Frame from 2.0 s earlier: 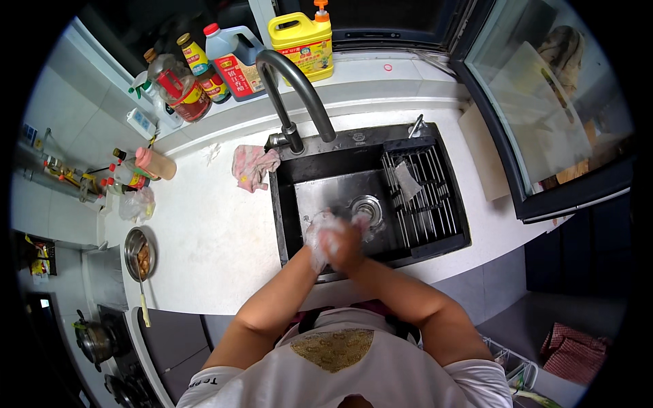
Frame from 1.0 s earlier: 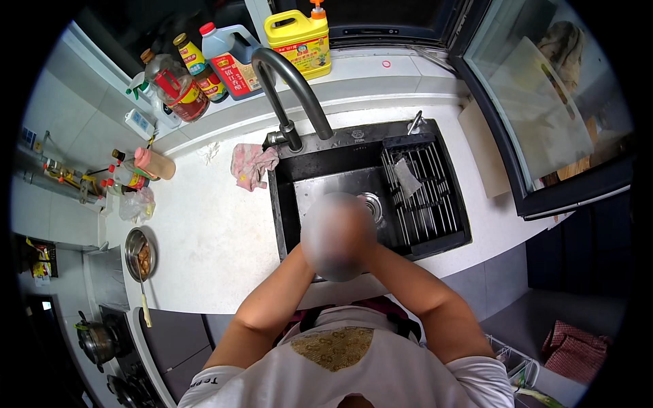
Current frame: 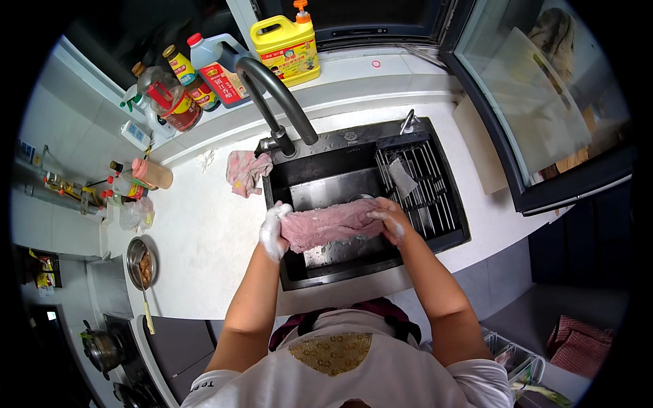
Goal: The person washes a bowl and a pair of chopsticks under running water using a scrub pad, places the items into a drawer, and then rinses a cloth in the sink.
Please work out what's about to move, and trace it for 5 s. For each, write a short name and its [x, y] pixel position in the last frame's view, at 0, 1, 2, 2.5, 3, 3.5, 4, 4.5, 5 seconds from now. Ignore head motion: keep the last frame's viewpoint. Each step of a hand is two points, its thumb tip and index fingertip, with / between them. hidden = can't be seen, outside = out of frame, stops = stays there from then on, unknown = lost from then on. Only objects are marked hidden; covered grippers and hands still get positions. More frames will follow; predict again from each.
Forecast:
pink dishcloth: [331, 223] [340, 219] [327, 217] [321, 223] [328, 219] [318, 230] [314, 218] [332, 225] [327, 206]
left hand: [286, 203]/[289, 199] [325, 215]/[326, 206] [280, 205]/[285, 203] [319, 198]/[333, 205] [323, 192]/[337, 201] [332, 198]/[346, 208] [315, 198]/[327, 208] [315, 189]/[329, 205] [286, 185]/[296, 186]
right hand: [370, 214]/[366, 206] [350, 223]/[331, 197] [374, 194]/[364, 194] [318, 208]/[330, 214] [327, 200]/[335, 204] [319, 215]/[326, 219] [298, 225]/[305, 224] [339, 185]/[348, 195] [351, 204]/[354, 194]

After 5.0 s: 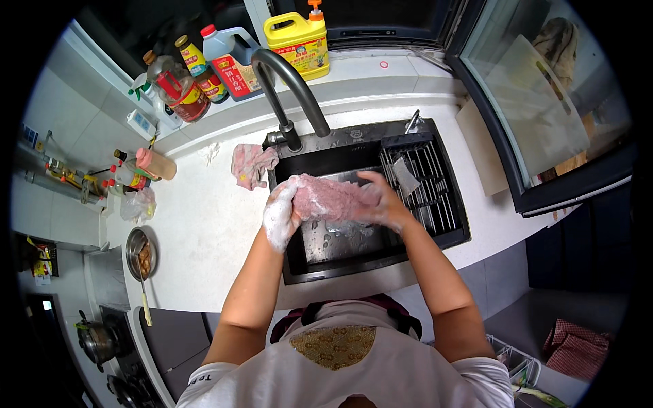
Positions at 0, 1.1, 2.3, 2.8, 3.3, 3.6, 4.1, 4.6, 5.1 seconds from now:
pink dishcloth: [333, 200] [334, 222] [340, 221] [353, 219] [333, 217] [329, 221] [323, 214] [341, 204] [319, 211]
left hand: [294, 179]/[303, 180] [336, 198]/[344, 203] [319, 194]/[343, 197] [327, 196]/[350, 204] [325, 193]/[351, 200] [335, 197]/[352, 200] [278, 184]/[300, 189] [330, 218]/[328, 206] [309, 188]/[328, 192]
right hand: [356, 199]/[360, 190] [331, 217]/[337, 206] [334, 205]/[343, 198] [330, 211]/[338, 209] [328, 215]/[333, 206] [330, 207]/[336, 208] [349, 182]/[346, 189] [349, 179]/[341, 174] [319, 206]/[321, 198]

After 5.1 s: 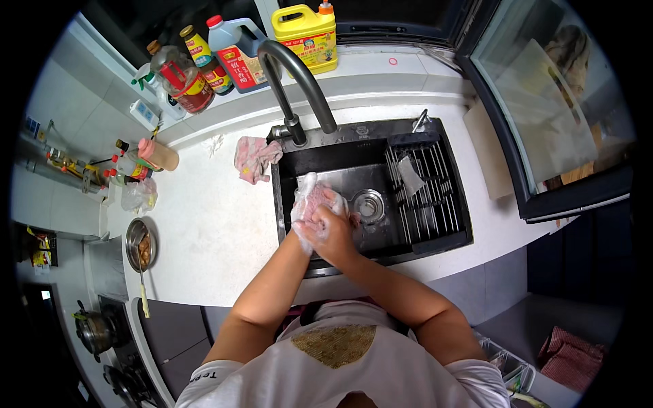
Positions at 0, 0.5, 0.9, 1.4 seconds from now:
pink dishcloth: [324, 207] [337, 223] [354, 206] [349, 220]
left hand: [316, 183]/[335, 188] [335, 190]/[351, 197] [346, 203]/[344, 206] [332, 194]/[347, 199]
right hand: [326, 202]/[328, 194] [337, 208]/[341, 194] [356, 186]/[355, 191] [362, 202]/[345, 198]

